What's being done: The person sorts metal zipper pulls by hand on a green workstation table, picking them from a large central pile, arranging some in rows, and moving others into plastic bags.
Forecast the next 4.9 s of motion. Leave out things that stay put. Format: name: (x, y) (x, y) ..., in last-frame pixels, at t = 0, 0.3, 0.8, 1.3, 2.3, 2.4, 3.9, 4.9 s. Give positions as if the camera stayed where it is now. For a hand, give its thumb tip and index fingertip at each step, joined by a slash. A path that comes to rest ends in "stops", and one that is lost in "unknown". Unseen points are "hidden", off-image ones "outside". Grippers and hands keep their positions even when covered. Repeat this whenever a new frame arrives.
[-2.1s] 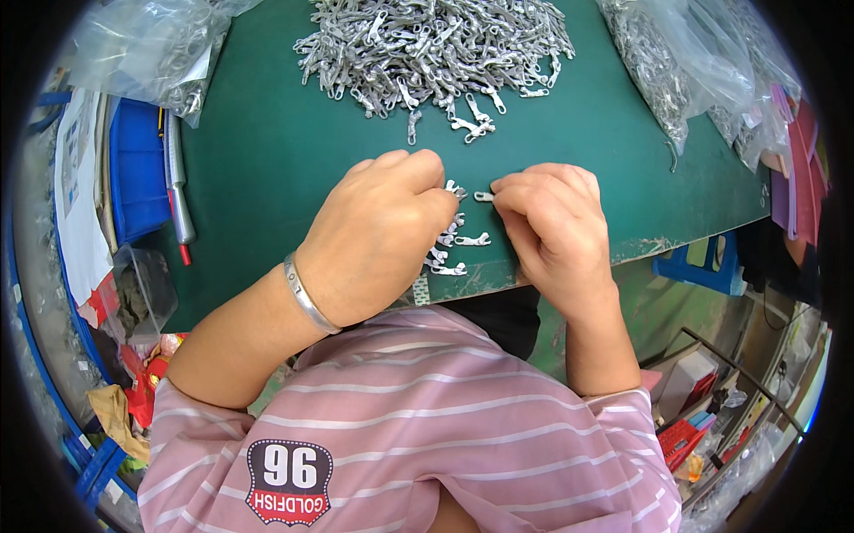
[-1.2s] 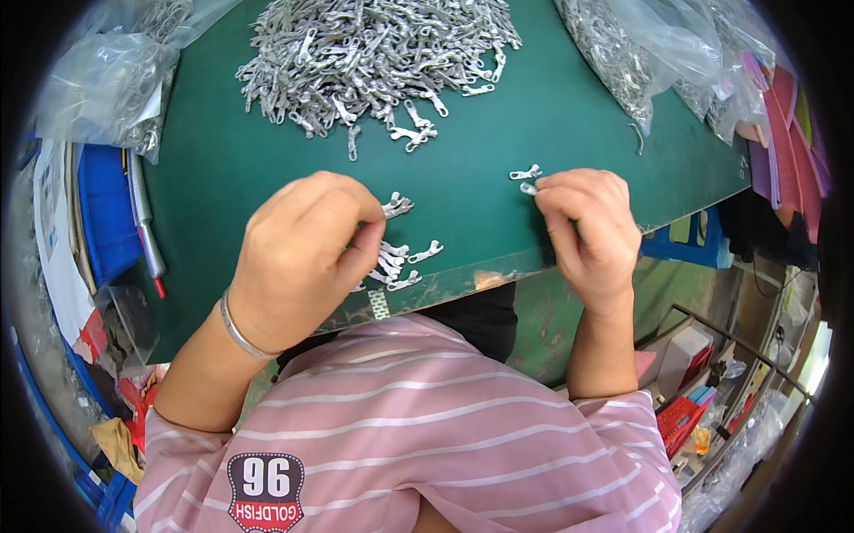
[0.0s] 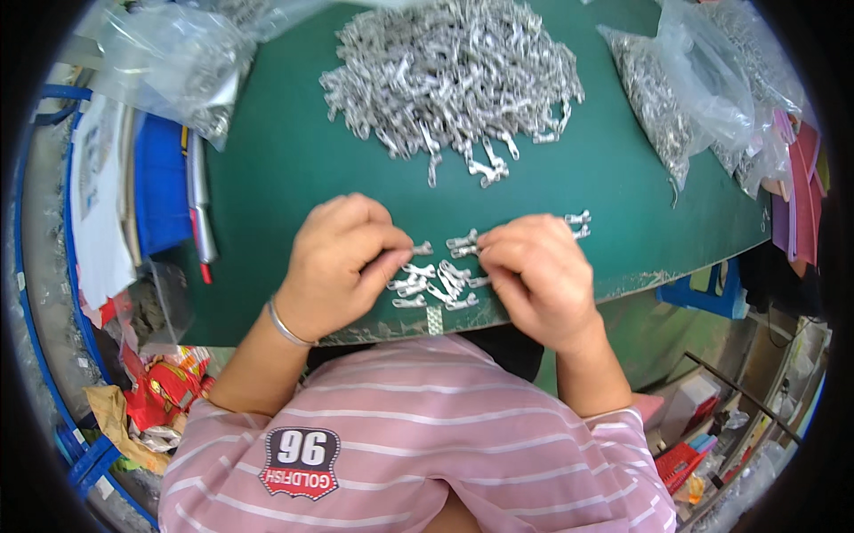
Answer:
right hand: (495, 265)/(493, 255) (478, 258)/(480, 255) (498, 262)/(492, 256) (503, 262)/(490, 246) (493, 285)/(472, 268) (493, 284)/(472, 266) (517, 249)/(511, 241) (513, 223)/(513, 221)

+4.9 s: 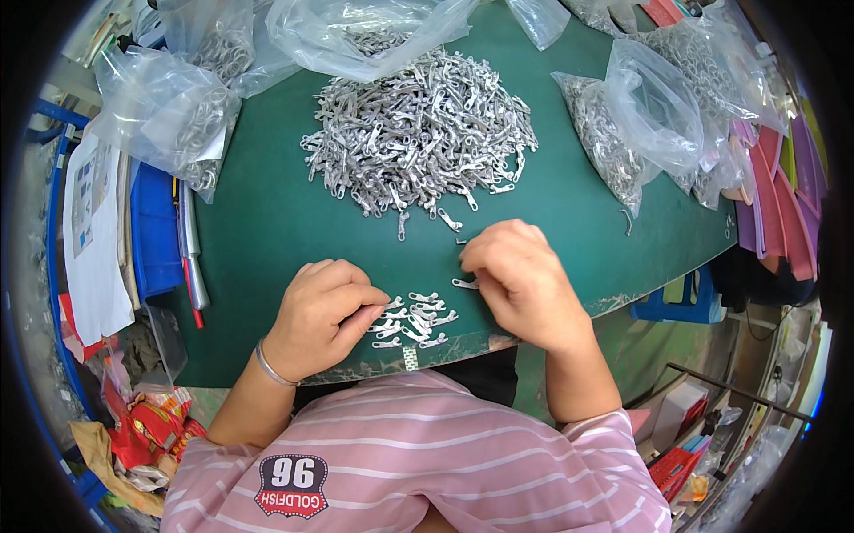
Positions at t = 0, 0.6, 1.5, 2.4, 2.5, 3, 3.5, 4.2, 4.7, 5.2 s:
silver metal zipper pull: (450, 220) (452, 224) (472, 261) stops
left hand: (374, 308)/(379, 302) (378, 309)/(379, 305) (387, 307)/(389, 302) (387, 320)/(385, 316) (386, 319)/(387, 317) (388, 318)/(389, 315) (384, 304)/(386, 298) stops
right hand: (477, 268)/(476, 266) (470, 243)/(471, 231) (639, 36)/(641, 44) outside outside outside unknown

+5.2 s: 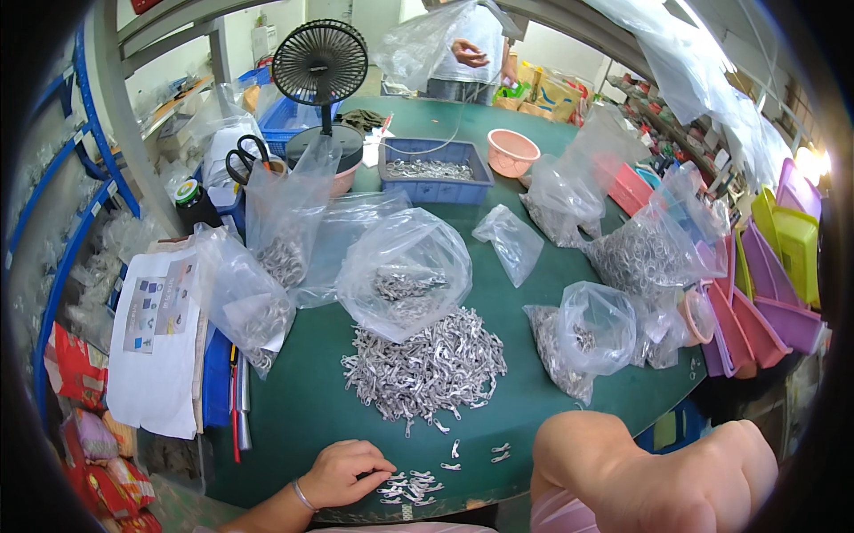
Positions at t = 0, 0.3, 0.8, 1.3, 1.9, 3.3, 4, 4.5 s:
left hand: (390, 474)/(392, 470) (387, 473)/(390, 468) (384, 476)/(386, 460) (430, 496)/(424, 484) (402, 455)/(413, 431) (368, 407)/(371, 394) (370, 425)/(370, 414) (380, 420)/(371, 402)

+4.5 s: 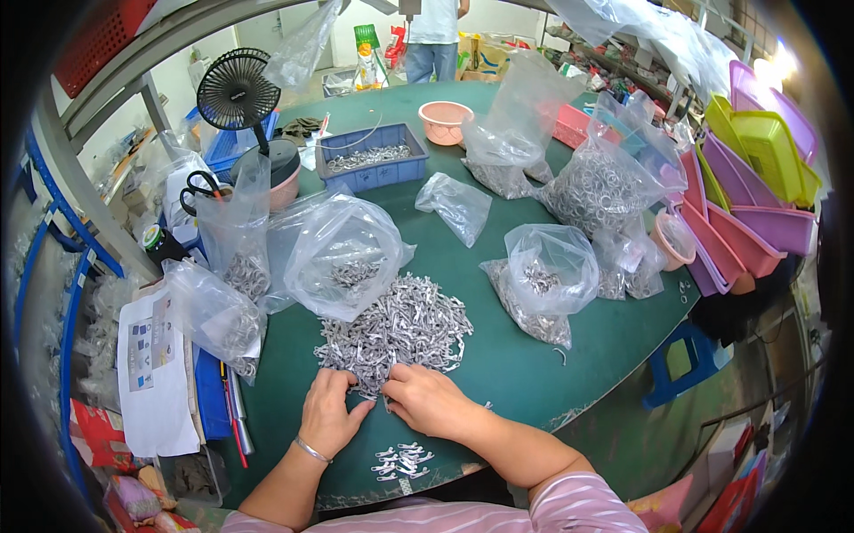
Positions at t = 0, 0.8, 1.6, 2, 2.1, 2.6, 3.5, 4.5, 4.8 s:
silver metal zipper pull: hidden hidden (362, 382) (354, 400) (355, 400) (354, 401) (354, 403) (358, 400) (364, 406)
left hand: (369, 403)/(355, 388) (378, 402)/(371, 390) (363, 387)/(356, 379) (341, 402)/(336, 397) (341, 402)/(337, 400) (340, 401)/(333, 400) (337, 397)/(332, 398) (350, 403)/(347, 395) (351, 408)/(354, 402)
right hand: (393, 405)/(393, 397) (393, 409)/(387, 398) (474, 413)/(470, 408) (451, 422)/(444, 417) (455, 423)/(449, 420) (465, 416)/(460, 415) (456, 394)/(451, 395) (409, 415)/(396, 411) (416, 415)/(407, 412)

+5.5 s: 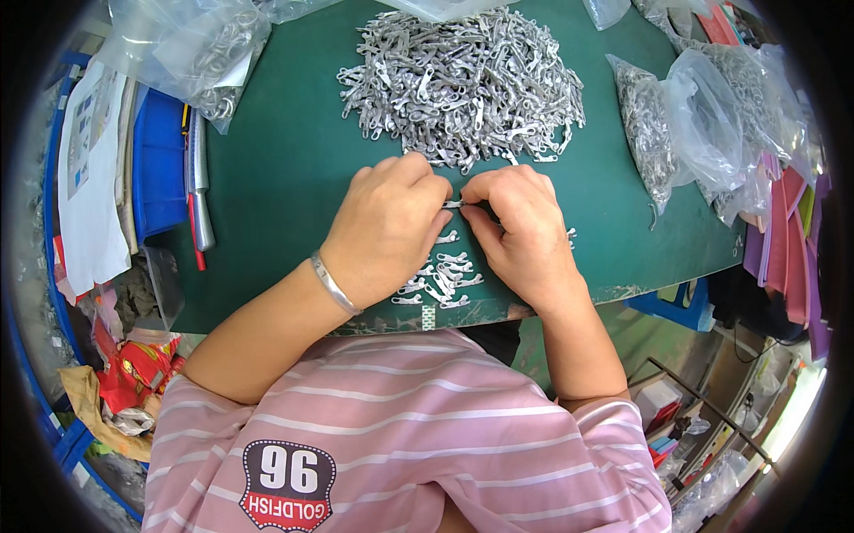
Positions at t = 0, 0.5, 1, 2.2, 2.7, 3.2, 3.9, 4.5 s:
silver metal zipper pull: (420, 195) (441, 211) stops
silver metal zipper pull: (452, 204) (437, 229) stops
silver metal zipper pull: (513, 163) (513, 163) (513, 163) (513, 163) (513, 163) (513, 163) (511, 194) (511, 194)
left hand: (435, 212)/(439, 201) (405, 231)/(406, 225) (382, 220)/(386, 212) (397, 215)/(411, 197) stops
right hand: (473, 208)/(474, 202) (451, 209)/(450, 203) (504, 201)/(504, 195) (524, 268)/(530, 261) (517, 256)/(520, 251) (515, 200)/(523, 198) (535, 197)/(536, 186) (540, 207)/(539, 197)

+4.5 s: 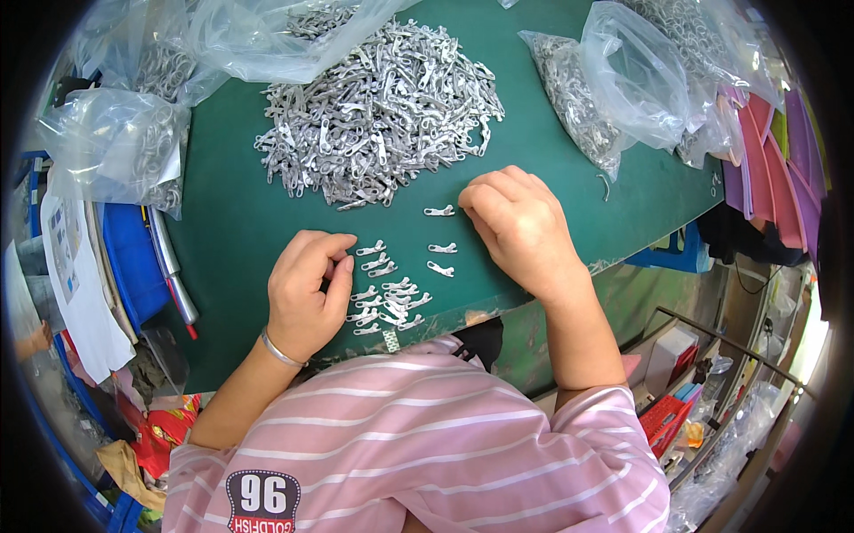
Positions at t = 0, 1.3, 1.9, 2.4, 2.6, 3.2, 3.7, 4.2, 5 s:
silver metal zipper pull: hidden (485, 169) (509, 180) (444, 294) (444, 294) (446, 291) hidden hidden hidden
right hand: (476, 211)/(472, 203) (502, 169)/(496, 163) (518, 198)/(518, 189) (484, 292)/(479, 286) (471, 306)/(472, 302) (457, 301)/(452, 295) (432, 274)/(423, 272) (452, 285)/(450, 281) (458, 220)/(454, 223)

